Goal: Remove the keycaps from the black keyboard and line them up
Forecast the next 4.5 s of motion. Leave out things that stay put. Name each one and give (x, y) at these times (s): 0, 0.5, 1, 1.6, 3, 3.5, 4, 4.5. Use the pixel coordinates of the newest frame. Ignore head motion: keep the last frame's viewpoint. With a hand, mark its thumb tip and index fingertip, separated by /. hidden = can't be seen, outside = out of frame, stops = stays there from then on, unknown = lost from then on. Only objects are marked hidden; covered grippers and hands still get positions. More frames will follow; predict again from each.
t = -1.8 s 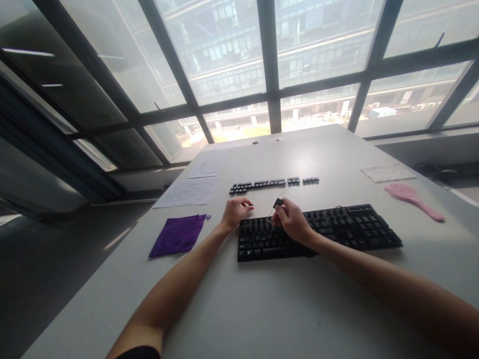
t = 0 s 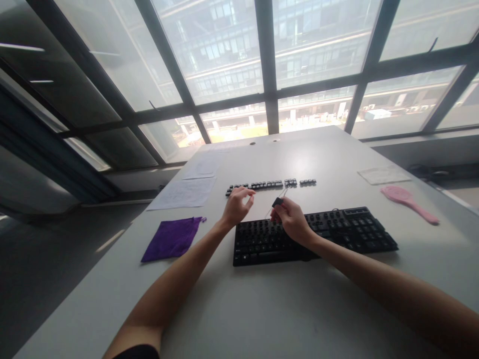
black wire keycap puller: (278, 202) (274, 212) (269, 220) (273, 220) (282, 206) (281, 206) (281, 206) (285, 203)
black keycap: hidden hidden hidden (269, 233) (246, 205) (250, 191) (249, 192) hidden
left hand: (252, 197)/(256, 195) (265, 223)/(270, 220) (263, 225)/(267, 228) (274, 237)/(273, 233) (248, 205)/(248, 204) (252, 193)/(253, 193) (250, 193)/(251, 192) (247, 188)/(249, 188)
right hand: (275, 206)/(275, 211) (275, 216)/(274, 222) (273, 228)/(269, 231) (274, 225)/(274, 229) (279, 209)/(281, 214) (278, 209)/(281, 215) (278, 209)/(281, 215) (282, 206)/(283, 210)

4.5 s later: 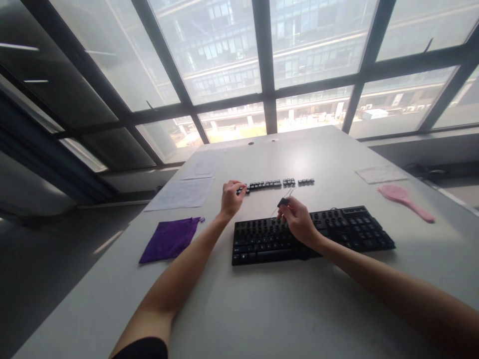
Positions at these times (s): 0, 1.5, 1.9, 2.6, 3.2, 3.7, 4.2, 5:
black wire keycap puller: (283, 202) (284, 207) (280, 211) (282, 207) (282, 207) (281, 207) (285, 203) (281, 214)
black keycap: hidden (278, 222) (276, 221) (251, 200) (253, 195) (252, 190) stops
left hand: (245, 188)/(247, 188) (280, 227)/(281, 221) (278, 226)/(277, 212) (253, 201)/(252, 199) (253, 197)/(253, 197) (252, 192)/(253, 192) (251, 190)/(252, 187) (275, 220)/(280, 222)
right hand: (280, 205)/(281, 209) (283, 211)/(283, 216) (280, 213)/(281, 218) (280, 210)/(282, 215) (279, 211)/(283, 216) (279, 211)/(281, 216) (282, 206)/(283, 211) (284, 218)/(286, 223)

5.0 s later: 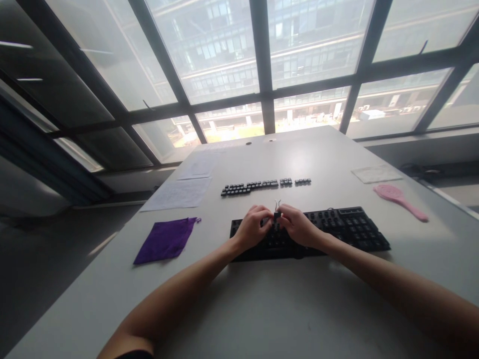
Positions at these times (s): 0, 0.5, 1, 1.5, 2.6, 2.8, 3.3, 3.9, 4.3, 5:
black wire keycap puller: (277, 214) (279, 218) (284, 212) (286, 206) (286, 206) (285, 206) (286, 207) (287, 210) (288, 210) (279, 220)
black keycap: hidden hidden (279, 223) (282, 220) (254, 195) (254, 191) stops
left hand: (272, 220)/(276, 222) (280, 233)/(278, 230) (281, 229)/(282, 226) (281, 230)/(285, 220) (253, 196)/(254, 196) (254, 192)/(256, 192) (252, 191)/(254, 190) (269, 204)/(273, 203) (278, 217)/(284, 219) (281, 232)/(284, 230)
right hand: (280, 218)/(282, 223) (280, 221)/(281, 227) (285, 215)/(284, 219) (284, 210)/(285, 213) (283, 210)/(284, 213) (282, 210)/(283, 213) (283, 209)/(283, 212) (288, 213)/(288, 218) (288, 212)/(288, 217) (283, 225)/(283, 226)

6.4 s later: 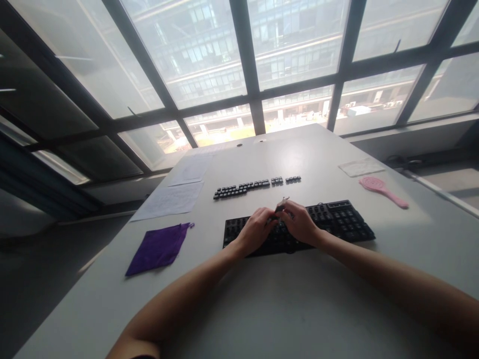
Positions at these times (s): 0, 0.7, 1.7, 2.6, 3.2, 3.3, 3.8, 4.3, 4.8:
black wire keycap puller: (280, 208) (280, 206) (283, 200) (282, 200) (286, 196) (284, 198) (282, 211) (283, 213) (286, 210)
black keycap: (273, 220) (274, 219) (277, 215) (249, 190) stops
left hand: (278, 221)/(277, 219) (280, 225)/(277, 217) (278, 220)/(279, 217) (251, 192)/(250, 191) (243, 185)/(244, 184) (250, 193)/(253, 193) (273, 221)/(280, 221) (284, 226)/(282, 225) (285, 224)/(284, 216)
right hand: (279, 212)/(278, 214) (280, 211)/(279, 213) (279, 203)/(283, 206) (279, 205)/(281, 208) (283, 199)/(285, 202) (281, 202)/(282, 205) (283, 214)/(284, 218) (284, 217)/(285, 221) (286, 213)/(287, 217)

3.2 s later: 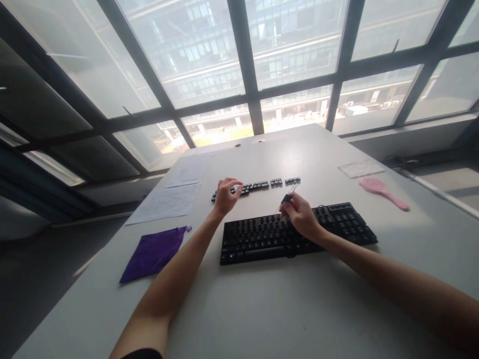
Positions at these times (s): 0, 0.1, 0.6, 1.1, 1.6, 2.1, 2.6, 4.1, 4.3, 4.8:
black wire keycap puller: (287, 199) (284, 201) (283, 215) (284, 217) (287, 213) (288, 209) (291, 204) (293, 203) (295, 200) (289, 211)
black keycap: hidden hidden hidden hidden (281, 224) (283, 222) (260, 198) (250, 190) stops
left hand: (242, 187)/(243, 186) (249, 196)/(252, 195) (273, 225)/(280, 225) (284, 230)/(282, 229) (285, 228)/(285, 220) (285, 228)/(287, 221) (263, 202)/(262, 196) (252, 191)/(251, 187) (258, 192)/(259, 192) (277, 218)/(285, 220)
right hand: (283, 202)/(285, 205) (281, 206)/(282, 208) (283, 218)/(285, 221) (285, 220)/(286, 225) (286, 217)/(287, 221) (286, 214)/(288, 217) (287, 208)/(288, 210) (288, 207)/(290, 210) (291, 204)/(293, 207) (291, 215)/(291, 218)

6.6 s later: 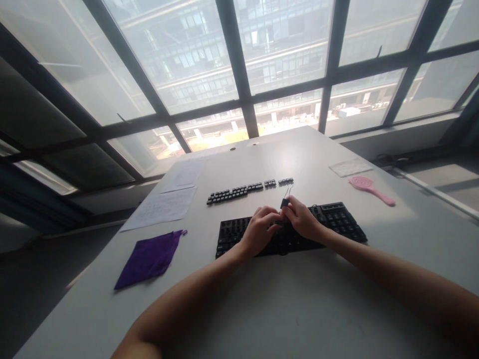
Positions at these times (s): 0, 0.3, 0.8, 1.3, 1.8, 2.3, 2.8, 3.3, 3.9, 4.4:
black wire keycap puller: (285, 202) (284, 203) (283, 205) (283, 204) (284, 204) (294, 196) (284, 215) (289, 212) (293, 203) (299, 197)
black keycap: (281, 218) (246, 194) (251, 192) (249, 192) (249, 192) (250, 192) (250, 192) (250, 192) (250, 192) hidden
black keycap: hidden hidden hidden hidden hidden hidden hidden hidden (286, 215) (261, 197)
left hand: (283, 225)/(285, 221) (249, 195)/(250, 191) (253, 195)/(252, 193) (251, 193)/(251, 192) (250, 193)/(250, 193) (260, 196)/(261, 198) (279, 222)/(285, 224) (290, 225)/(287, 223) (290, 225)/(289, 210) (264, 200)/(262, 195)
right hand: (283, 208)/(285, 210) (281, 208)/(284, 211) (281, 210)/(283, 213) (281, 210)/(283, 213) (281, 209)/(283, 212) (290, 201)/(292, 203) (288, 217)/(290, 222) (291, 215)/(291, 218) (291, 208)/(293, 210) (295, 198)/(297, 202)

